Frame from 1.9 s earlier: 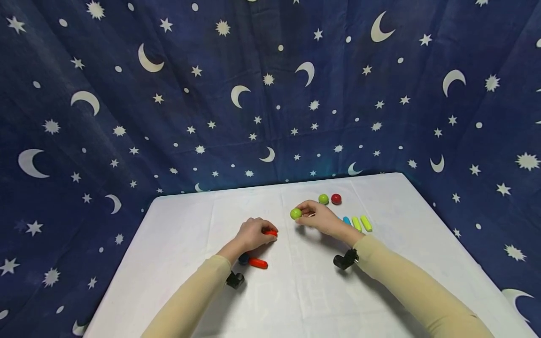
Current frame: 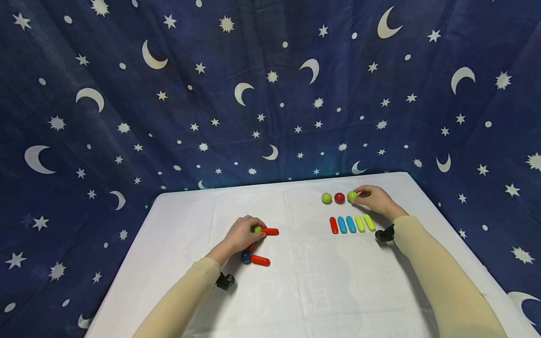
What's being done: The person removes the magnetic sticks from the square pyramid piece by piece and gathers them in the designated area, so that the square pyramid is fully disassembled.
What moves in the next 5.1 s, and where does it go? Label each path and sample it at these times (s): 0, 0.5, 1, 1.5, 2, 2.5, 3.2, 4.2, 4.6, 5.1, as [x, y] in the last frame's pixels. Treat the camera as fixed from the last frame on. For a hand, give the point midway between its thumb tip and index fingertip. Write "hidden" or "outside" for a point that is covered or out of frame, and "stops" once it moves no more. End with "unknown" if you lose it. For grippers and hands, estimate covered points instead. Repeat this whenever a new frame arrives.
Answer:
red magnetic stick: [270, 231] [270, 231] [270, 231] [271, 231] [282, 234] [280, 233] [280, 234] [279, 232] [281, 227] [334, 204]
green magnetic ball: [258, 229] [259, 229] [258, 229] [259, 230] [270, 229] stops
left hand: [266, 234] [267, 233] [267, 233] [267, 233] [278, 231] stops
right hand: [356, 197] [356, 198] [356, 198] [359, 185] [309, 200] [286, 234] [283, 237] [280, 236] [285, 231] [335, 204]

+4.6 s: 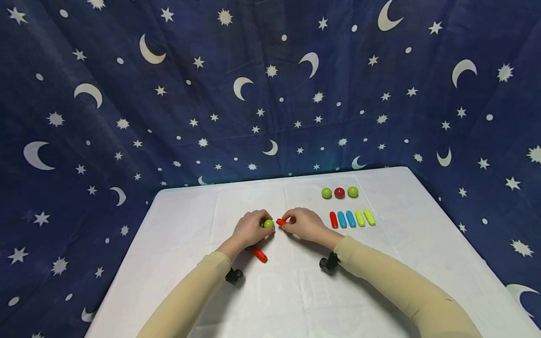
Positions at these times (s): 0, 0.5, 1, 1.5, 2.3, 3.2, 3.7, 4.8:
red magnetic stick: [281, 223] [334, 200] [381, 207] [380, 214] stops
green magnetic ball: [269, 223] [268, 225] [268, 224] [269, 224] [268, 225] [275, 226] [281, 229] [281, 228]
right hand: [285, 226] [335, 199] [383, 206] [384, 214] [382, 214] [356, 196] [291, 226] [283, 230]

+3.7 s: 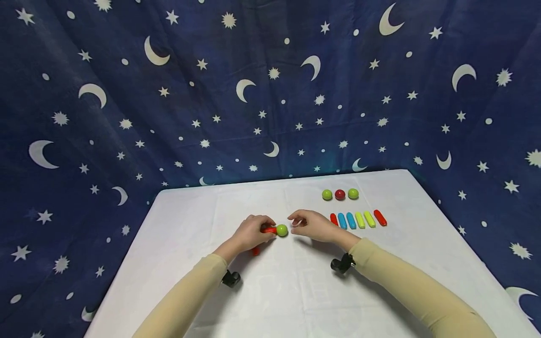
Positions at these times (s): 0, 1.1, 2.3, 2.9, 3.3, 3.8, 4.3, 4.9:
green magnetic ball: [281, 230] [282, 229] [284, 230] [287, 226] [325, 196] [366, 184] [368, 191] [367, 192]
right hand: [292, 226] [284, 231] [284, 231] [287, 228] [327, 198] [370, 185] [372, 192] [372, 194]

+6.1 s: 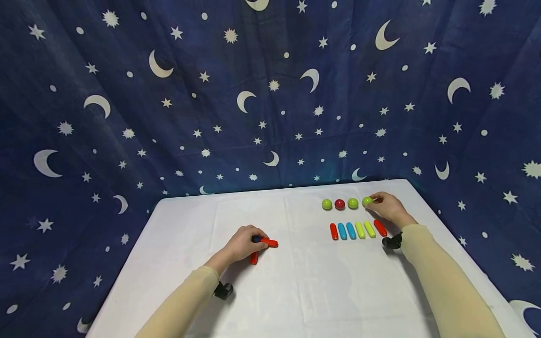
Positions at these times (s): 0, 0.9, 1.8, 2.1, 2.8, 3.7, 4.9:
red magnetic stick: [270, 242] [270, 242] [281, 244] [281, 243] [280, 242] [282, 238] [385, 209]
dark blue magnetic ball: [256, 239] [256, 239] [269, 235] stops
right hand: [373, 203] [373, 203] [298, 229] [283, 245] [283, 247] [286, 242] [387, 208]

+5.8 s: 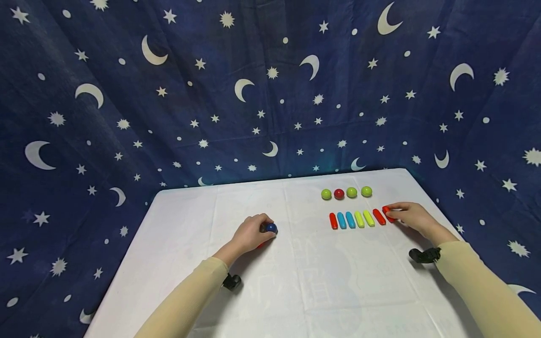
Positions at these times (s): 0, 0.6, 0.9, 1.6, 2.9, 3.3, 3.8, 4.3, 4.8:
dark blue magnetic ball: [271, 228] [272, 228] [272, 228] [277, 232] [277, 231] [278, 230] [278, 231] [281, 225] [337, 189]
right hand: [392, 212] [393, 211] [397, 197] [296, 222] [277, 233] [277, 233] [278, 233] [282, 227] [340, 190]

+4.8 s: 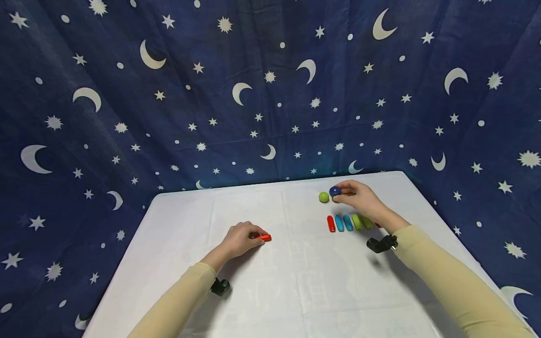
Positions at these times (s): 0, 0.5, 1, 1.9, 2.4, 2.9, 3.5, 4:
dark blue magnetic ball: [335, 192] [377, 185] [378, 190] stops
red magnetic stick: [265, 238] [265, 238] [264, 238] [265, 237] [265, 237] [265, 237] [270, 236] [302, 227]
left hand: [267, 240] [266, 240] [267, 240] [266, 240] [266, 240] [267, 240] [272, 239] [304, 232]
right hand: [337, 193] [382, 185] [385, 192] [384, 193] [381, 192] [384, 193] [390, 188] [390, 190]

